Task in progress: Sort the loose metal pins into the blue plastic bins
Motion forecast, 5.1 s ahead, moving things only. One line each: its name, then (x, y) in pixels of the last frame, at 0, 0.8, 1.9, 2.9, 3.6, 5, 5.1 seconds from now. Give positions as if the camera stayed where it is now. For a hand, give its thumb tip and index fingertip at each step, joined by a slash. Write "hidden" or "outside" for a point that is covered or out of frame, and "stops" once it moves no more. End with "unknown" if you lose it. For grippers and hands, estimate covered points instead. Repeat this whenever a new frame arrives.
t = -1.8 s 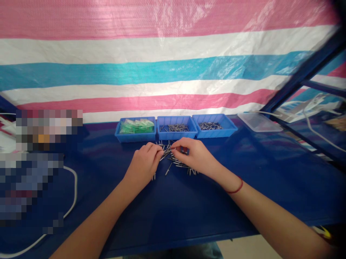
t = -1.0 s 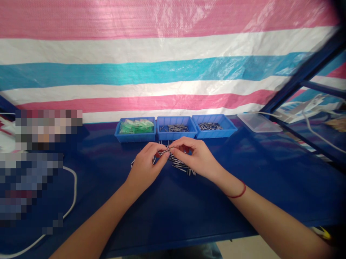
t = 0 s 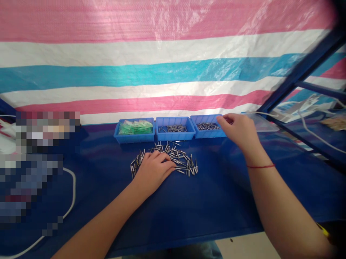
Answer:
metal pin: hidden (166, 150) (179, 132) hidden hidden hidden hidden
left hand: (174, 168)/(175, 168) (163, 153)/(166, 150) (168, 157)/(166, 145) (163, 153)/(165, 154) (162, 151)/(162, 149) (148, 154)/(151, 154) (150, 154)/(152, 155)
right hand: (218, 118)/(219, 123) (170, 153)/(167, 151) (186, 134)/(184, 140) (171, 156)/(167, 158) (169, 152)/(166, 156) (186, 134)/(184, 129) (181, 139)/(178, 134)

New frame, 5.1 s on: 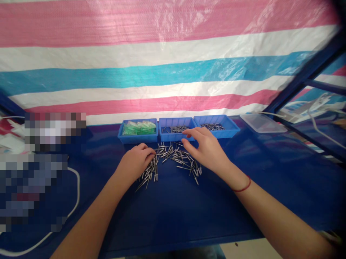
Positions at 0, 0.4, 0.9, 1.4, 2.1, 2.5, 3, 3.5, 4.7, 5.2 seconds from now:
metal pin: hidden hidden hidden (166, 150) (169, 148) (173, 145) (205, 125) hidden hidden hidden
left hand: (154, 155)/(156, 155) (156, 156)/(155, 157) (160, 153)/(159, 155) (164, 149)/(162, 147) (166, 151)/(165, 149) (166, 154)/(168, 151) (165, 172)/(160, 170) (163, 166)/(159, 167) (168, 157)/(171, 156) (170, 156)/(172, 162)
right hand: (185, 140)/(182, 135) (171, 158)/(170, 158) (169, 156)/(165, 151) (169, 155)/(168, 160) (175, 150)/(173, 151) (180, 145)/(184, 155) (212, 124)/(213, 120) (182, 145)/(181, 147) (173, 152)/(171, 153) (171, 152)/(171, 151)

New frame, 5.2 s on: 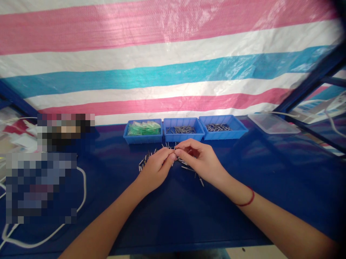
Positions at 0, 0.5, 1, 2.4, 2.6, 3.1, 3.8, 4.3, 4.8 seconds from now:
metal pin: hidden hidden hidden (171, 151) (174, 149) (174, 152) (171, 154) (181, 131) hidden
left hand: (175, 156)/(177, 163) (173, 154)/(171, 153) (174, 168)/(170, 157) (167, 150)/(170, 150) (169, 152)/(172, 152) (176, 157)/(178, 155) (175, 157)/(171, 157) (174, 155)/(170, 147) (174, 166)/(172, 161)
right hand: (177, 153)/(176, 151) (179, 152)/(174, 152) (229, 119)/(229, 119) (174, 156)/(172, 159) (178, 150)/(176, 150) (177, 152)/(177, 153) (178, 152)/(177, 152) (188, 139)/(185, 143) (220, 120)/(215, 122)

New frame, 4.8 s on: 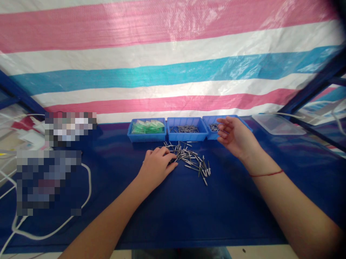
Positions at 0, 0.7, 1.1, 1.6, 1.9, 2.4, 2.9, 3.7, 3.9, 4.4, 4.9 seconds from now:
metal pin: hidden hidden hidden hidden hidden hidden hidden (176, 148) (179, 148) (175, 151) (205, 118)
left hand: (177, 164)/(175, 159) (171, 155)/(170, 155) (177, 154)/(178, 157) (179, 156)/(182, 151) (177, 153)/(176, 152) (174, 160)/(172, 154) (170, 158)/(169, 159) (172, 150)/(175, 147) (176, 154)/(178, 151) (178, 154)/(178, 153) (173, 153)/(173, 151)
right hand: (224, 119)/(219, 122) (189, 143)/(186, 146) (180, 151)/(179, 150) (182, 150)/(179, 151) (182, 152)/(180, 152) (229, 117)/(223, 121) (199, 132)/(196, 138) (179, 153)/(177, 151) (182, 149)/(180, 147) (183, 150)/(179, 149) (210, 123)/(206, 127)

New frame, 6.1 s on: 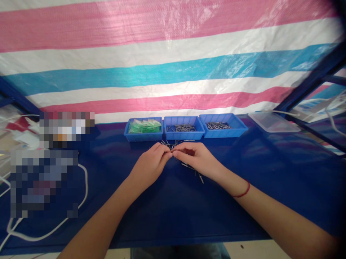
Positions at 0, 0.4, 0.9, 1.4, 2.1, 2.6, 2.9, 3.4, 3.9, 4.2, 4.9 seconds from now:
metal pin: (172, 151) (173, 149) (168, 150) (200, 120) hidden hidden hidden hidden hidden hidden hidden
metal pin: hidden hidden hidden hidden hidden (171, 150) (173, 148) (175, 149) (175, 149) (173, 150) (206, 115)
left hand: (170, 154)/(170, 158) (173, 155)/(174, 155) (172, 153)/(169, 153) (168, 153)/(167, 150) (163, 158)/(161, 161) (170, 150)/(171, 151) (171, 150)/(172, 151) (174, 152)/(173, 155) (177, 155)/(179, 156) (177, 154)/(178, 154) (169, 155)/(168, 150)
right hand: (174, 154)/(171, 156) (176, 151)/(173, 151) (176, 151)/(172, 149) (200, 128)/(194, 130) (193, 133)/(190, 136) (173, 156)/(171, 158) (172, 154)/(171, 158) (177, 149)/(178, 149) (177, 148)/(177, 149) (177, 149)/(176, 150) (210, 122)/(205, 124)

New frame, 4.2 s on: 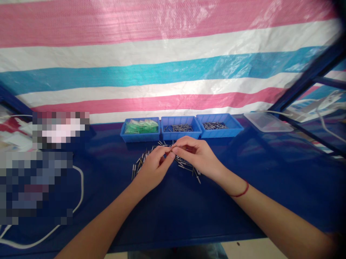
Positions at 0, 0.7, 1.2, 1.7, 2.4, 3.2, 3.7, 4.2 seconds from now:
metal pin: (170, 150) (202, 115) hidden hidden hidden hidden hidden hidden
metal pin: hidden hidden hidden hidden (170, 147) (167, 149) (205, 117) hidden
left hand: (174, 154)/(176, 154) (167, 156)/(165, 151) (160, 158)/(158, 158) (158, 157)/(162, 154) (169, 152)/(168, 142) (170, 152)/(169, 150) (167, 154)/(165, 148) (161, 158)/(160, 158)
right hand: (174, 150)/(173, 150) (206, 122)/(202, 124) (200, 126)/(198, 128) (192, 132)/(190, 137) (173, 150)/(171, 151) (175, 150)/(172, 151) (204, 123)/(199, 125) (200, 125)/(196, 130)

